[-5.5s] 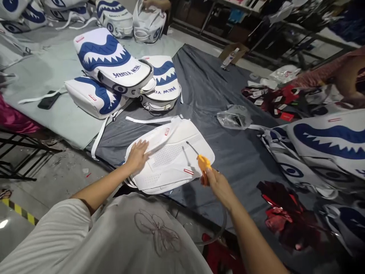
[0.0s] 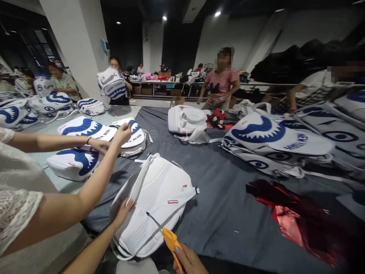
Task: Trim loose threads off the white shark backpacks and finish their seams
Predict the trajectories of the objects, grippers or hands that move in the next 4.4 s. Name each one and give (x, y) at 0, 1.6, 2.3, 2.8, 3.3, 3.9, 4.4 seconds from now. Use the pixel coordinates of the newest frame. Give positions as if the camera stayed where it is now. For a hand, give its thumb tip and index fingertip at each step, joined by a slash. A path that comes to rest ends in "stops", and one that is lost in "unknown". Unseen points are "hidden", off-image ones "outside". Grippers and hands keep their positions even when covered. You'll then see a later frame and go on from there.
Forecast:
orange air blow gun: hidden (158, 213) (170, 178) (190, 203) (215, 196) (204, 195) outside
left hand: (134, 200)/(134, 199) (126, 199)/(138, 211) (126, 195)/(125, 194) (157, 252)/(158, 225) (152, 213)/(158, 219) (170, 226)/(167, 213) (123, 204)/(127, 208)

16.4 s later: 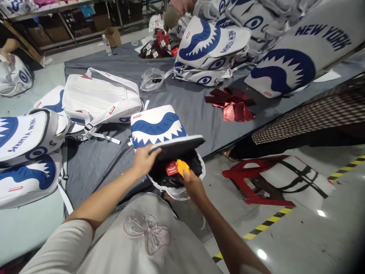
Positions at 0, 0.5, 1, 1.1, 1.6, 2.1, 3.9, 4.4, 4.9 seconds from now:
white shark backpack: (165, 148) (155, 139) (151, 136) (151, 138) (154, 140) (157, 139) (175, 138) (171, 134) (171, 138)
orange air blow gun: hidden (162, 176) (180, 149) (184, 143) (173, 160) (187, 173) (176, 152) (185, 147) (194, 141)
left hand: (161, 149)/(157, 155) (142, 128)/(138, 136) (141, 132)/(141, 141) (133, 130)/(136, 138) (140, 134)/(140, 143) (139, 129)/(140, 138) (160, 113)/(156, 118) (193, 173)/(189, 172) (185, 178)/(181, 179)

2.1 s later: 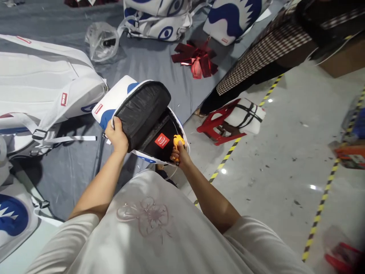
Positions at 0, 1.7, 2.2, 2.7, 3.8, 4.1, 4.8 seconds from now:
white shark backpack: (141, 122) (159, 113) (150, 110) (151, 114) (161, 105) (148, 111) (144, 108)
orange air blow gun: (178, 144) (161, 127) (168, 119) (177, 110) hidden hidden (178, 118)
left hand: (115, 117)/(119, 127) (133, 86)/(129, 95) (183, 142)/(179, 142) (176, 149)/(173, 151) (160, 119)/(161, 104) (144, 121)/(146, 106) (145, 118)/(144, 104)
right hand: (179, 138)/(174, 148) (157, 130)/(160, 129) unknown

